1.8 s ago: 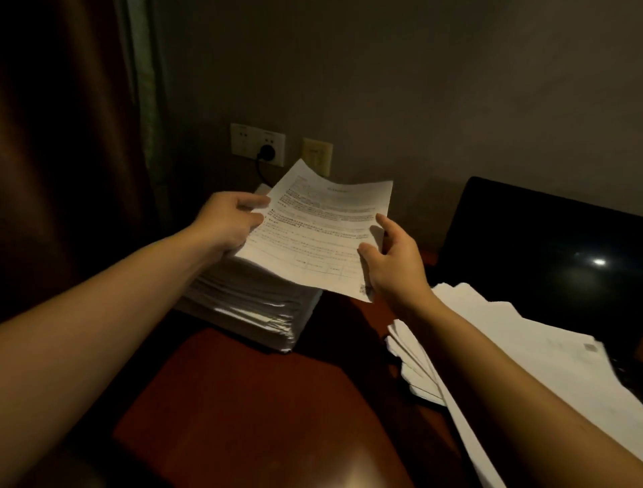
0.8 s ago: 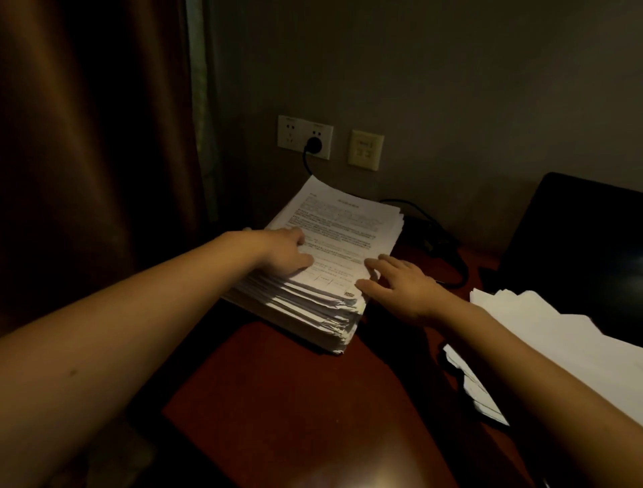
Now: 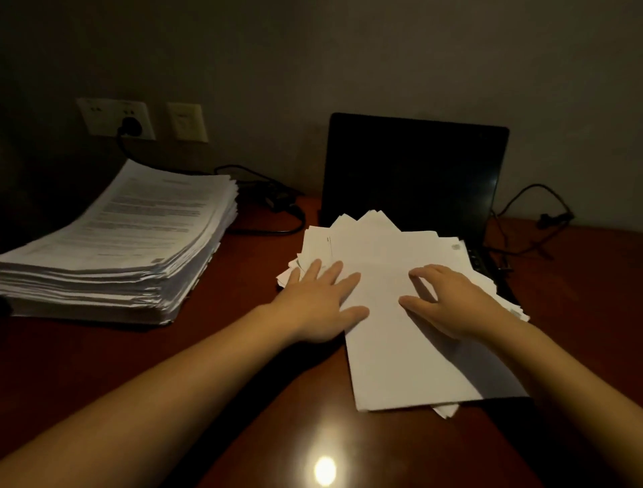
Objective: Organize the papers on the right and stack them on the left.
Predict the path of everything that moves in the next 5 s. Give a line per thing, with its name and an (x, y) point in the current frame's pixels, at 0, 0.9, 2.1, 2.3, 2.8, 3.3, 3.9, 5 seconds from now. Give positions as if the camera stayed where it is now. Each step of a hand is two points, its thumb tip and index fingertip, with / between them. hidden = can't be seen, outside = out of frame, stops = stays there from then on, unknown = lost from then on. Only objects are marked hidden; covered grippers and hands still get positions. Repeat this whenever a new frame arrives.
thin bunch of white sheets: (407, 312) (396, 311) (391, 210) (399, 155) (393, 177) (352, 182) (201, 192) (139, 216)
left hand: (365, 307)/(359, 269) (328, 249)/(315, 225) (330, 151)/(336, 156) (332, 142)/(333, 140) (326, 194)/(326, 180) (280, 203)/(289, 200) (116, 189)/(130, 189) (220, 214)/(227, 209)
right hand: (398, 296)/(410, 271) (411, 287)/(445, 265) (451, 192)/(452, 189) (472, 167)/(478, 152) (441, 199)/(452, 177) (397, 193)/(398, 179) (248, 202)/(259, 170) (266, 232)/(261, 233)

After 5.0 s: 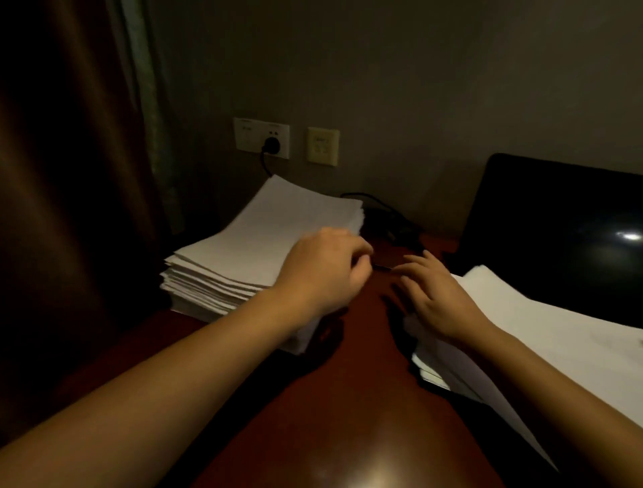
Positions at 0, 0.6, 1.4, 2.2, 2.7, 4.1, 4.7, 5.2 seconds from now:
thicker bunch of white sheets: (553, 357) (579, 392) (597, 340) outside outside (319, 227) (268, 233) hidden
thick stack of papers: (256, 267) (256, 267) (256, 267) (256, 267) (256, 267) (256, 267) (264, 265) (267, 254)
left hand: (370, 253)/(372, 247) (463, 325)/(454, 313) (455, 278)/(452, 286) (508, 249)/(501, 236) (495, 263)/(492, 239) (260, 208)/(265, 183) (240, 233)/(234, 230) (261, 219)/(250, 228)
right hand: (401, 274)/(390, 272) (560, 358)/(567, 333) (631, 327)/(623, 332) outside outside (382, 242)/(367, 225) (322, 248)/(336, 239) (320, 246)/(325, 243)

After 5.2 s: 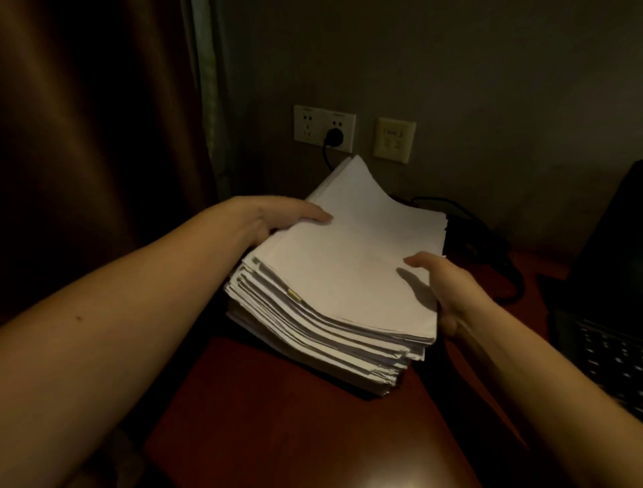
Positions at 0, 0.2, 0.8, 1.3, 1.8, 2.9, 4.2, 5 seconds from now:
thick stack of papers: (347, 272) (362, 276) (464, 220) (487, 244) (475, 248) (485, 235) (410, 281) (420, 274)
left hand: (334, 227)/(318, 234) (340, 244)/(324, 246) (387, 239)/(398, 236) (407, 150)/(370, 135) (410, 256)/(358, 206) (396, 246)/(394, 252) (320, 253)/(299, 223) (330, 247)/(306, 227)
right hand: (402, 263)/(407, 259) (420, 280)/(422, 278) (481, 245)/(510, 190) (506, 233)/(531, 182) (513, 261)/(547, 205) (501, 270)/(522, 223) (408, 246)/(392, 187) (502, 254)/(512, 222)

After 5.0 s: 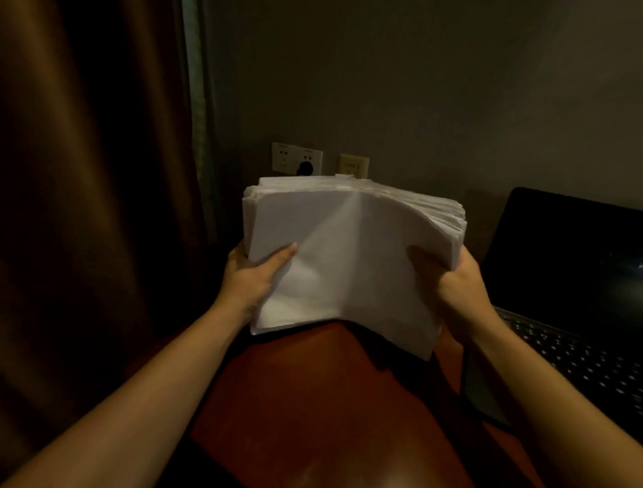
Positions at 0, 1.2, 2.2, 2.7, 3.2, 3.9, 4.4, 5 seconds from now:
thick stack of papers: (352, 260) (358, 262) (359, 261) (364, 265) (363, 267) (356, 271) (368, 216) (380, 231)
left hand: (293, 246)/(277, 233) (294, 312)/(282, 263) (299, 245)/(277, 230) (304, 247)/(276, 225) (298, 251)/(277, 226) (303, 242)/(269, 215) (331, 219)/(333, 233) (335, 204)/(318, 198)
right hand: (411, 248)/(418, 227) (424, 239)/(437, 210) (426, 247)/(433, 218) (435, 231)/(460, 172) (376, 173)/(399, 193) (345, 243)/(348, 212) (391, 198)/(413, 179) (411, 232)/(428, 215)

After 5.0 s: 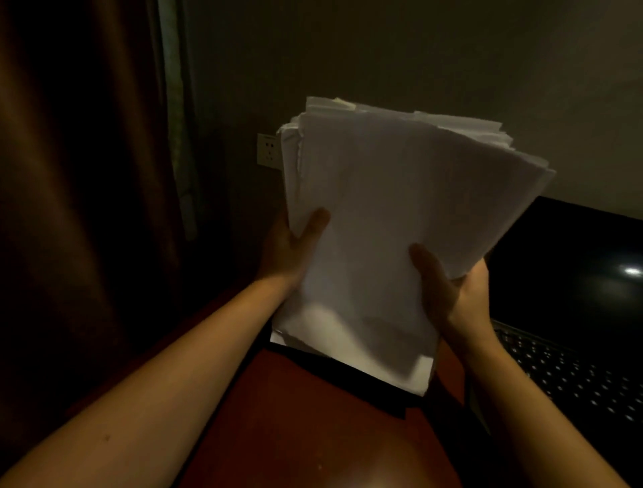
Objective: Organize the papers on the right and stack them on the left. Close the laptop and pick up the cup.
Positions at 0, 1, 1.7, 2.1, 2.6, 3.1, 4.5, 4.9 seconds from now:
thick stack of papers: (380, 241) (315, 296) (313, 287) (314, 278) (313, 276) (309, 271) (301, 253) (301, 253)
black laptop: (568, 337) (568, 337) (568, 337) (568, 337) (568, 337) (568, 337) (568, 337) outside
left hand: (329, 210)/(309, 200) (269, 267)/(275, 232) (274, 256)/(272, 225) (271, 256)/(274, 230) (264, 259)/(273, 235) (280, 245)/(284, 227) outside outside
right hand: (417, 246)/(434, 225) (370, 286)/(388, 252) (356, 283)/(379, 252) (354, 279)/(375, 251) (348, 279)/(374, 252) (348, 274)/(371, 257) outside outside

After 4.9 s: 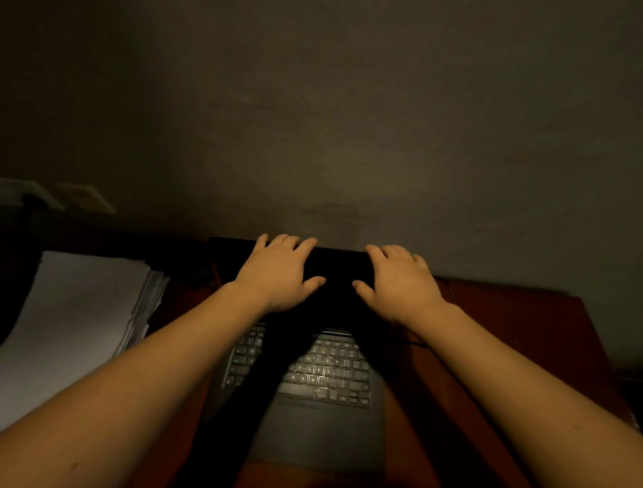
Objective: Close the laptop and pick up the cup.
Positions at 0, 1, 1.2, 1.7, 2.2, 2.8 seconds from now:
white cup: hidden (300, 266) (302, 268) (319, 221) (499, 202) (595, 283)
left hand: (325, 276)/(314, 236) (280, 283)/(276, 268) (284, 288)/(292, 272) (308, 247)/(315, 226) (488, 242)/(479, 187) (593, 308)/(583, 266)
right hand: (354, 278)/(368, 245) (316, 277)/(320, 266) (311, 278)/(312, 267) (327, 244)/(327, 222) (504, 239)/(521, 196) (600, 312)/(607, 282)

